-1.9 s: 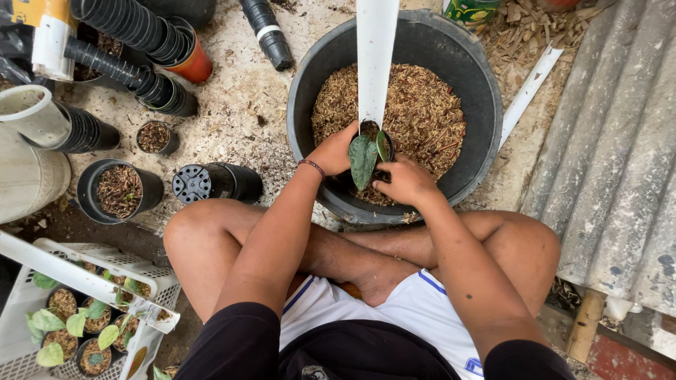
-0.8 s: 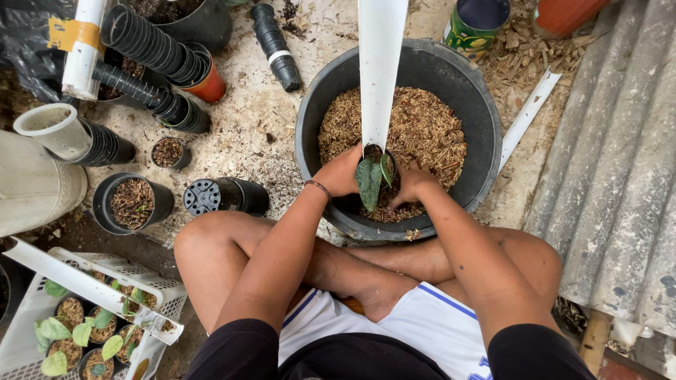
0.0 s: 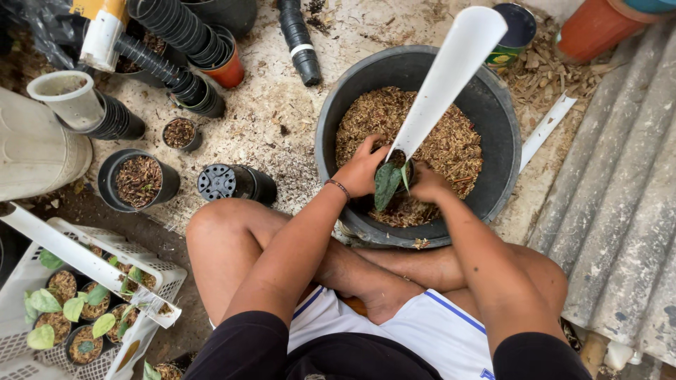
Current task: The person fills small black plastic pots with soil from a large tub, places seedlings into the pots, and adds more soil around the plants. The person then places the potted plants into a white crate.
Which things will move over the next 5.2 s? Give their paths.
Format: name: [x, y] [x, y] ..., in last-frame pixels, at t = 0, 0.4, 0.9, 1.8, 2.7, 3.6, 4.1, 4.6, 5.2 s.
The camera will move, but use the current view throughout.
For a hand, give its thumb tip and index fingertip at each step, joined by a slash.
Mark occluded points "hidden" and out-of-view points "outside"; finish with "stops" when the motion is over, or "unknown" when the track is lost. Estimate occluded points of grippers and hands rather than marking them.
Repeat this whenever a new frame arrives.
left hand: [379, 184]/[394, 150] [375, 187]/[397, 148] [387, 187]/[396, 147] [379, 182]/[386, 138] [380, 184]/[385, 143] [392, 177]/[384, 145] [395, 175]/[385, 145] [375, 178]/[385, 148] [360, 173]/[384, 145]
right hand: [403, 194]/[414, 168] [416, 136]/[422, 125] [403, 144]/[399, 138] [413, 165]/[410, 146] [415, 200]/[421, 158] [387, 187]/[409, 152] [379, 199]/[382, 187] [404, 184]/[415, 163] [409, 178]/[406, 161]

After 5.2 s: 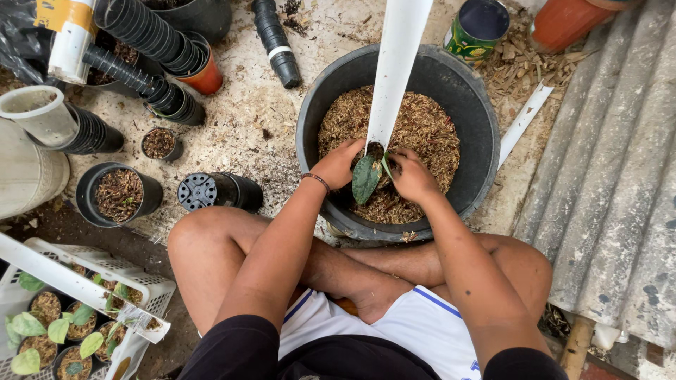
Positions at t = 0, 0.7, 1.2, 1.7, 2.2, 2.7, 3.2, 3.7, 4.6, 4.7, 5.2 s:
left hand: [345, 169]/[367, 140] [356, 173]/[369, 142] [362, 184]/[368, 145] [362, 174]/[371, 139] [358, 178]/[370, 140] [358, 179]/[368, 140] [359, 188]/[368, 142] [354, 188]/[368, 137] [350, 186]/[370, 143] [351, 184]/[368, 143] [357, 184]/[368, 141]
right hand: [394, 171]/[390, 154] [393, 162]/[387, 154] [388, 187]/[393, 156] [383, 183]/[392, 152] [398, 151]/[394, 142] [388, 204]/[400, 165] [375, 216]/[393, 181] [390, 198]/[399, 174] [375, 138]/[371, 126] [382, 143]/[379, 132] [389, 183]/[390, 171]

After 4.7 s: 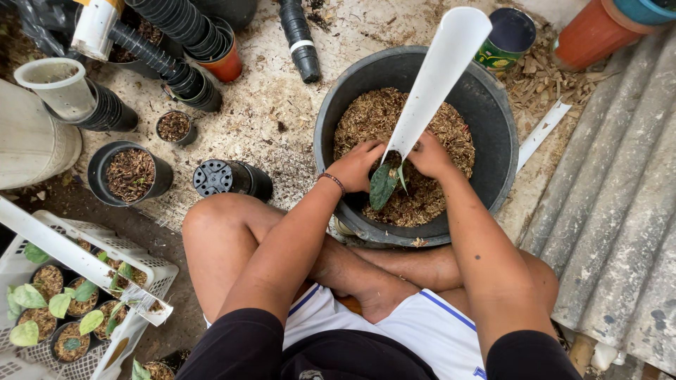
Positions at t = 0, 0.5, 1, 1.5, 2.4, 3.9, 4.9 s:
right hand: [401, 148]/[399, 138] [404, 189]/[406, 178] [407, 181]/[412, 171] [414, 174]/[412, 169] [427, 187]/[424, 184] [461, 159]/[455, 156] [458, 161]/[455, 156]

